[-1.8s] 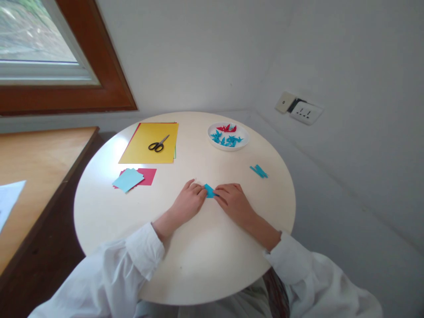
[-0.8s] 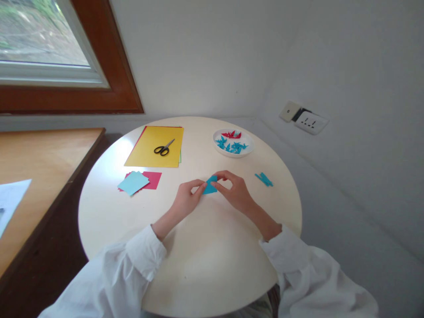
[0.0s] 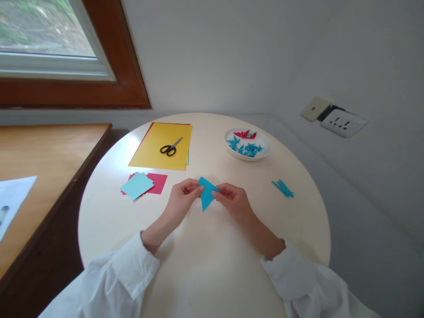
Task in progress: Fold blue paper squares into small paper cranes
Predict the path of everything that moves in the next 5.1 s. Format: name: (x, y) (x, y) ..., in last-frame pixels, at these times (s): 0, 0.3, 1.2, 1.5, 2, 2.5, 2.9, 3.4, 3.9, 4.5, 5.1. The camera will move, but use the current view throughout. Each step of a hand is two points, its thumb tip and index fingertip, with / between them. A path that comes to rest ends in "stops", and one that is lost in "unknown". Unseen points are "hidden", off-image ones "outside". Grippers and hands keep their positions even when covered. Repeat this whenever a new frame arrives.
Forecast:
blue folded origami paper: (207, 193) (209, 196) (213, 194) (215, 198) stops
left hand: (206, 187)/(204, 191) (207, 188)/(205, 188) (207, 189)/(207, 191) (208, 192)/(212, 191) (203, 192)/(209, 190) (208, 193)/(208, 193) (208, 196)/(208, 193) (208, 196)/(208, 195) (208, 196)/(209, 196) (211, 194)/(209, 197) (211, 195)/(209, 200)
right hand: (211, 193)/(212, 193) (213, 194)/(214, 190) (217, 191)/(216, 187) (217, 192)/(215, 190) (220, 196)/(216, 195) (219, 197)/(214, 193) (212, 197)/(213, 192) (214, 196)/(214, 194) (215, 194)/(216, 196) stops

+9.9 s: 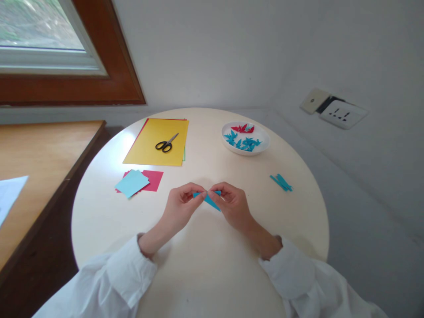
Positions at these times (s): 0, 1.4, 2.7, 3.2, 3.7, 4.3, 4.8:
blue folded origami paper: (209, 200) (208, 200) (207, 199) (211, 192) (212, 191) (215, 198) (209, 189)
left hand: (208, 194)/(206, 196) (207, 194)/(206, 196) (205, 195)/(206, 196) (200, 190)/(201, 192) (199, 191)/(202, 194) (203, 195)/(205, 198) (196, 187)/(196, 191)
right hand: (209, 193)/(209, 196) (210, 193)/(209, 197) (210, 193)/(210, 195) (218, 186)/(216, 189) (213, 192)/(209, 187) (211, 195)/(210, 199) (225, 183)/(223, 185)

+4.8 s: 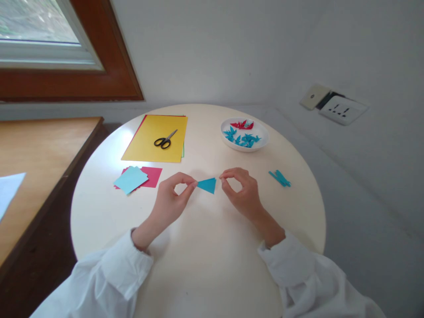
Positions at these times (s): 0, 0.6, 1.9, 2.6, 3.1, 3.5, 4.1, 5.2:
left hand: (195, 182)/(195, 186) (201, 187)/(202, 190) (203, 187)/(203, 189) (200, 191)/(204, 195) (197, 185)/(198, 189) (199, 186)/(202, 189) (197, 193)/(199, 197) (198, 190)/(202, 193)
right hand: (224, 178)/(221, 181) (214, 183)/(213, 188) (217, 182)/(215, 187) (214, 189)/(212, 193) (220, 179)/(217, 176) (214, 183)/(214, 188) (215, 183)/(215, 188) (207, 190)/(206, 191)

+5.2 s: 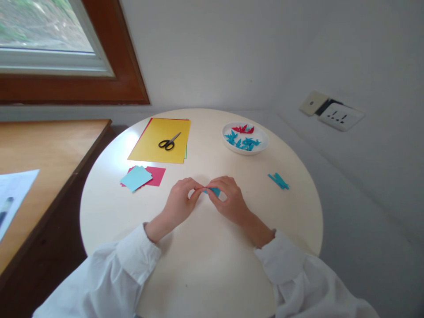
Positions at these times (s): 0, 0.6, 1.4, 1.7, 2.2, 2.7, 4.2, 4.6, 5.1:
blue folded origami paper: (213, 191) (210, 189) (211, 188) (207, 196) (220, 180) (208, 186) (209, 195) (212, 195) (209, 201)
left hand: (200, 189)/(203, 193) (199, 190)/(202, 192) (200, 188)/(203, 190) (200, 193)/(204, 196) (194, 184)/(195, 187) (207, 188)/(207, 193) (208, 192)/(202, 202) (211, 189)/(204, 194) (211, 192)/(206, 193)
right hand: (209, 189)/(207, 191) (214, 186)/(212, 190) (216, 184)/(215, 188) (210, 189)/(210, 195) (226, 175)/(225, 180) (212, 185)/(211, 182) (213, 185)/(214, 191) (213, 184)/(213, 188) (211, 187)/(210, 191)

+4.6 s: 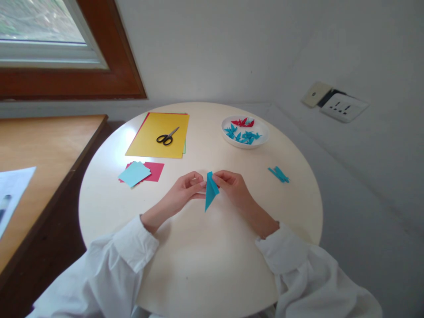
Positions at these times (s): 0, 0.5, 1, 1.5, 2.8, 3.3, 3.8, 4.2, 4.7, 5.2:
blue folded origami paper: (211, 189) (208, 195) (208, 197) (206, 197) (207, 192) (207, 191) (207, 183) (205, 181) (204, 190) (210, 182)
left hand: (209, 182)/(203, 188) (209, 186)/(204, 187) (208, 187)/(203, 193) (206, 188)/(200, 192) (206, 183)/(204, 188) (207, 184)/(204, 188) (201, 178)/(198, 183) (200, 176)/(196, 180) (200, 185)/(203, 187) (194, 182)/(195, 184)
right hand: (211, 177)/(211, 182) (210, 181)/(209, 185) (209, 183)/(209, 187) (209, 183)/(208, 186) (208, 184)/(208, 188) (211, 185)/(211, 190) (219, 178)/(218, 181) (212, 177)/(210, 177) (207, 185)/(206, 192) (218, 176)/(217, 182)

